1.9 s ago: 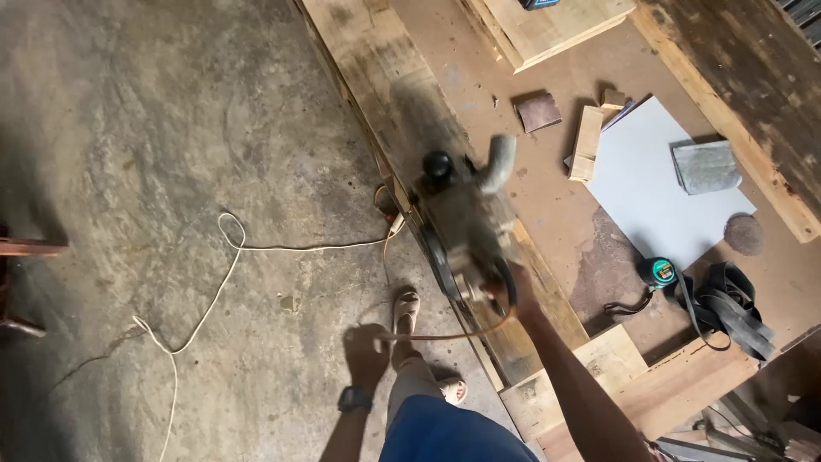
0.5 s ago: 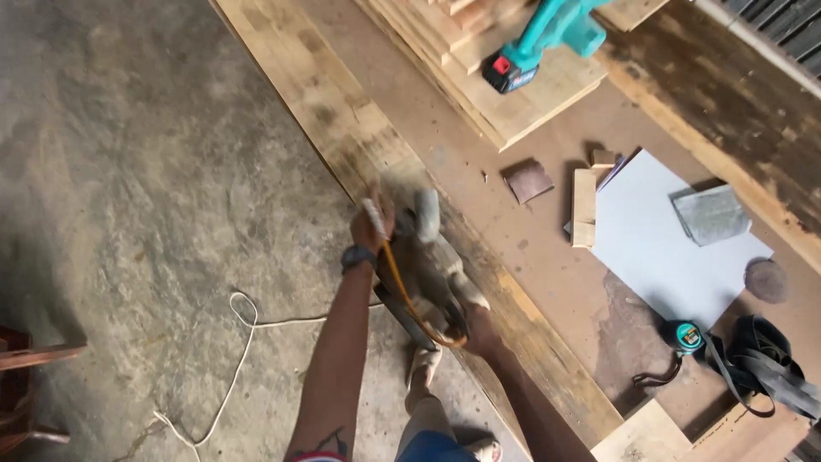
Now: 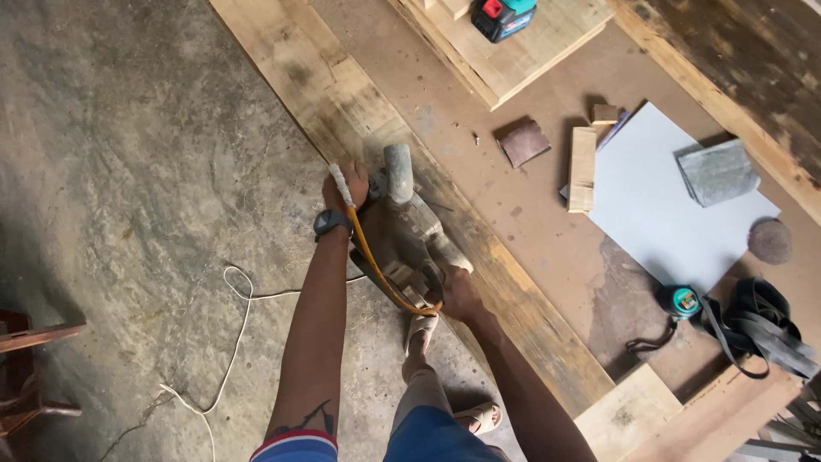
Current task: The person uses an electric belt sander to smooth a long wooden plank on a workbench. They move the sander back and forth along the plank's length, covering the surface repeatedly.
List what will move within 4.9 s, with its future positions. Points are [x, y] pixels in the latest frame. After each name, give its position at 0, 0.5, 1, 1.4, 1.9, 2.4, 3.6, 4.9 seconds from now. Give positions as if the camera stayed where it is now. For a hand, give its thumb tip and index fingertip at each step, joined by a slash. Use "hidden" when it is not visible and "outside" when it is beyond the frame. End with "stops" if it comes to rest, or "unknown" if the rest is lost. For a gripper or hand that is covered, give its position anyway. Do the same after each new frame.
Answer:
grey electric belt sander: [398, 234] [505, 362] [511, 379] [428, 267] [380, 201] [424, 271] [458, 289] [421, 233]
left hand: [361, 161]/[355, 162] [464, 274]/[463, 288] [470, 292]/[465, 304] [389, 190]/[388, 204] [340, 160]/[330, 136] [391, 211]/[374, 197] [422, 231]/[415, 208] [382, 181]/[377, 165]
right hand: [421, 295]/[424, 277] [537, 438]/[538, 420] [545, 452]/[544, 429] [459, 328]/[464, 318] [402, 262]/[410, 250] [451, 332]/[453, 318] [486, 351]/[486, 337] [446, 285]/[450, 281]

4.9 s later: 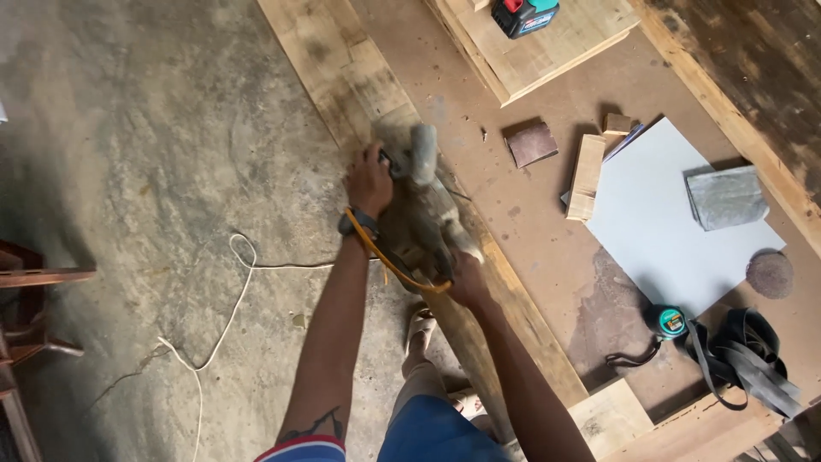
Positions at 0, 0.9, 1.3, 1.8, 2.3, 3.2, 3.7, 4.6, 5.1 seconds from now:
grey electric belt sander: [418, 216] [468, 275] [413, 191] [388, 110] [431, 202] [486, 267] [417, 134] [442, 173] [497, 278]
left hand: [386, 160]/[383, 144] [478, 445]/[488, 440] [376, 143]/[373, 130] [367, 63]/[346, 45] [407, 143]/[392, 124] [470, 191]/[466, 185] [376, 298]/[375, 290] [414, 115]/[405, 97] [473, 204]/[456, 210]
right hand: [436, 269]/[441, 267] [493, 334]/[499, 333] [441, 236]/[443, 229] [402, 166]/[405, 158] [458, 259]/[460, 249] [517, 339]/[525, 329] [448, 189]/[447, 182] [476, 229]/[477, 222] [518, 340]/[524, 324]

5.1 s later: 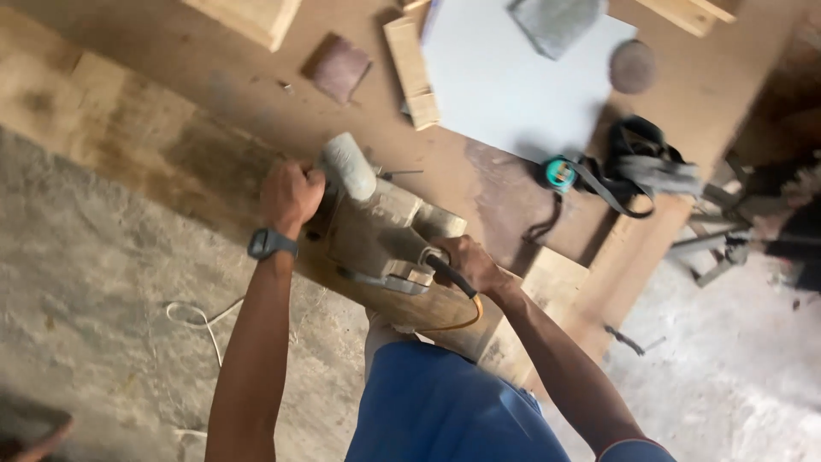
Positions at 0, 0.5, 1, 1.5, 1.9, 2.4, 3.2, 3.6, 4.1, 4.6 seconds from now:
grey electric belt sander: [382, 234] [471, 282] [479, 315] [425, 350] [454, 326] [505, 285] [445, 344] [430, 336] [497, 292] [490, 319]
left hand: [316, 175]/[303, 191] [421, 225]/[416, 227] [430, 249]/[423, 254] [361, 290]/[368, 304] [401, 263]/[404, 283] [448, 206]/[438, 211] [400, 272]/[397, 287] [382, 269]/[382, 283] [455, 209]/[441, 216] [454, 237]/[451, 257]
right hand: [430, 281]/[433, 259] [527, 343]/[526, 327] [520, 381]/[519, 364] [469, 398]/[473, 386] [488, 379]/[490, 364] [547, 358]/[559, 352] [477, 398]/[488, 393] [461, 386]/[466, 375] [531, 357]/[543, 352] [508, 373]/[515, 377]

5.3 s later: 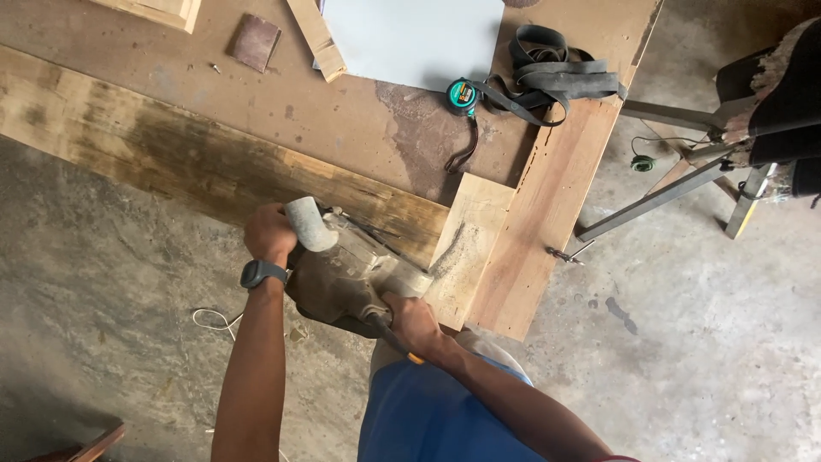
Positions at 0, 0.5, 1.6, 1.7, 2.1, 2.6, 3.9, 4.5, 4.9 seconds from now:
grey electric belt sander: [346, 275] [376, 246] [321, 238] [300, 232] [226, 202] [194, 174] [290, 172] [176, 133] [152, 159]
left hand: [284, 217]/[291, 229] [321, 185]/[323, 196] [259, 176]/[266, 183] [239, 174]/[246, 182] [164, 142]/[175, 153] [130, 119]/[139, 129] [235, 106]/[242, 113] [120, 80]/[128, 88] [80, 107]/[89, 117]
right hand: [380, 319]/[382, 310] [408, 296]/[412, 287] [358, 283]/[361, 268] [335, 276]/[336, 261] [254, 243]/[262, 227] [228, 216]/[234, 197] [313, 230]/[324, 215] [198, 181]/[204, 165] [208, 178]/[208, 178]

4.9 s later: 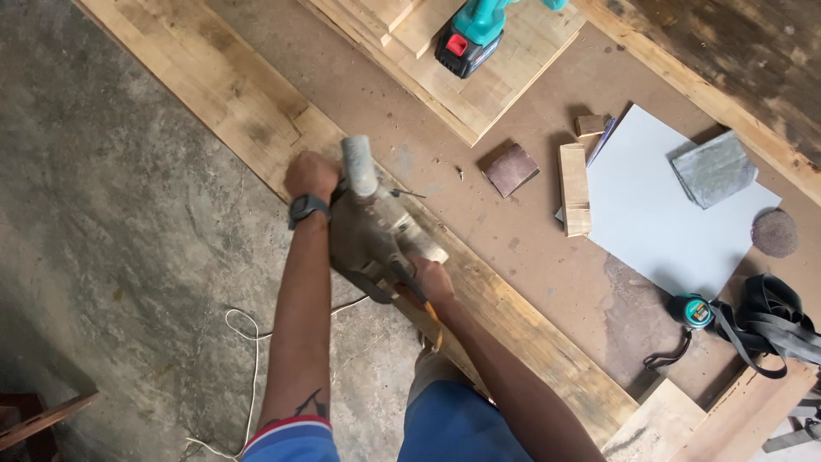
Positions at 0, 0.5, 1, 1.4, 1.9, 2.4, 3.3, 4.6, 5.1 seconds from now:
grey electric belt sander: [369, 235] [333, 254] [345, 235] [395, 210] [398, 212] [366, 221] [378, 214] [518, 337] [518, 375]
left hand: [331, 163]/[330, 173] [280, 190]/[280, 196] [285, 169]/[292, 174] [355, 138]/[350, 144] [358, 139]/[359, 149] [320, 150]/[319, 161] [335, 141]/[338, 145] [485, 252]/[481, 254] [513, 282]/[502, 283]
right hand: [413, 274]/[408, 270] [372, 280]/[368, 280] [386, 266]/[382, 266] [434, 250]/[426, 242] [419, 267]/[425, 251] [400, 260]/[396, 262] [406, 259]/[403, 246] [540, 411]/[546, 383] [504, 458]/[518, 445]

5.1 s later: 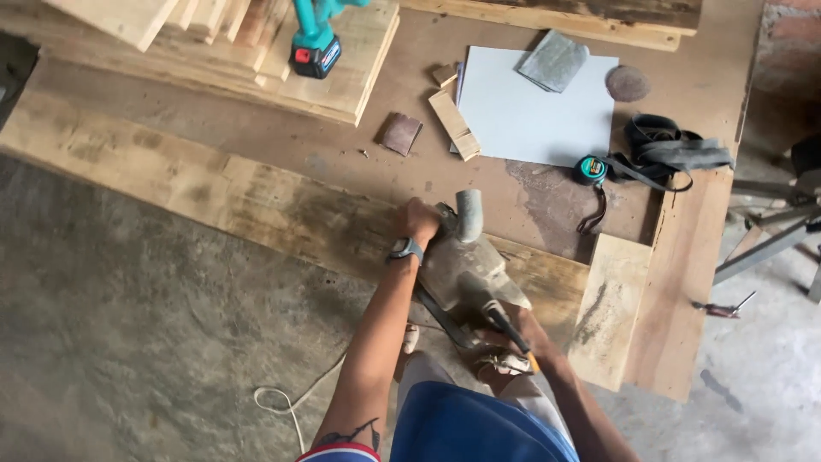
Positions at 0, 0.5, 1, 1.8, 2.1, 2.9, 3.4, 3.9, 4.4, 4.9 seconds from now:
grey electric belt sander: [462, 273] [357, 243] [308, 230] [387, 253] [433, 266] [328, 225] [305, 214] [336, 223] [385, 239] [441, 262]
left hand: [431, 207]/[428, 215] [345, 172]/[346, 178] [275, 171]/[276, 179] [354, 185]/[357, 194] [407, 194]/[407, 202] [305, 162]/[308, 167] [271, 154]/[275, 163] [311, 157]/[313, 168] [372, 165]/[371, 175] [442, 182]/[438, 190]
right hand: [467, 338]/[476, 323] [345, 291]/[365, 282] [319, 282]/[328, 268] [396, 308]/[401, 290] [442, 325]/[450, 311] [332, 280]/[343, 264] [315, 265]/[326, 255] [343, 274]/[355, 264] [383, 296]/[396, 285] [430, 318]/[444, 310]

